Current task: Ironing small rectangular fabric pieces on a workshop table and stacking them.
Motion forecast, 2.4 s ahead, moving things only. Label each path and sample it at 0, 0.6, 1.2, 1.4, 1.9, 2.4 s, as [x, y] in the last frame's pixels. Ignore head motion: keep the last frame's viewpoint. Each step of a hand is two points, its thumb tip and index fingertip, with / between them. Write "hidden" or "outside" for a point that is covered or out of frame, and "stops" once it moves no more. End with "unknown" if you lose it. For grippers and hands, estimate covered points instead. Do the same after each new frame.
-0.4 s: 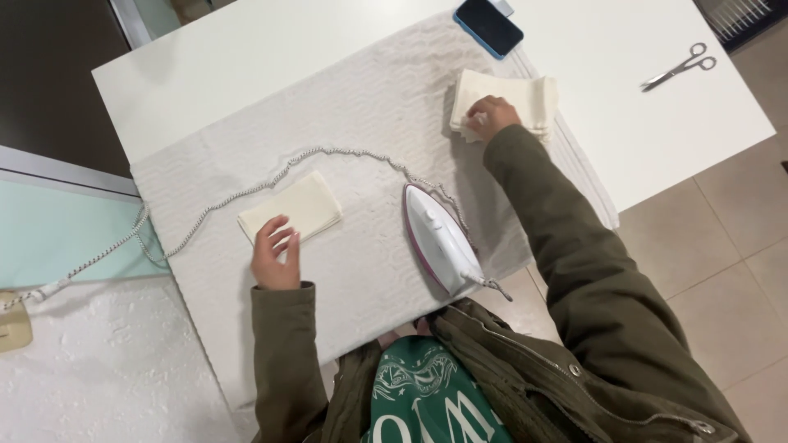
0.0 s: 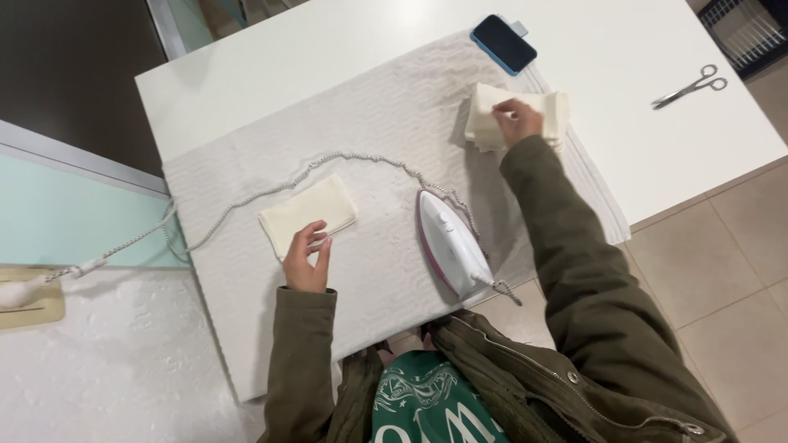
small cream rectangular fabric piece: [512, 113] [375, 281] [375, 280] [370, 277] stops
left hand: [328, 240]/[320, 223] [369, 255]/[360, 246] [334, 279]/[333, 282] [337, 284]/[330, 272] [370, 293]/[366, 267] [337, 277]/[323, 266]
right hand: [493, 118]/[493, 114] [393, 259]/[385, 245] [395, 250]/[397, 241] [386, 246]/[382, 237] [386, 237]/[387, 234] [393, 244]/[390, 230]

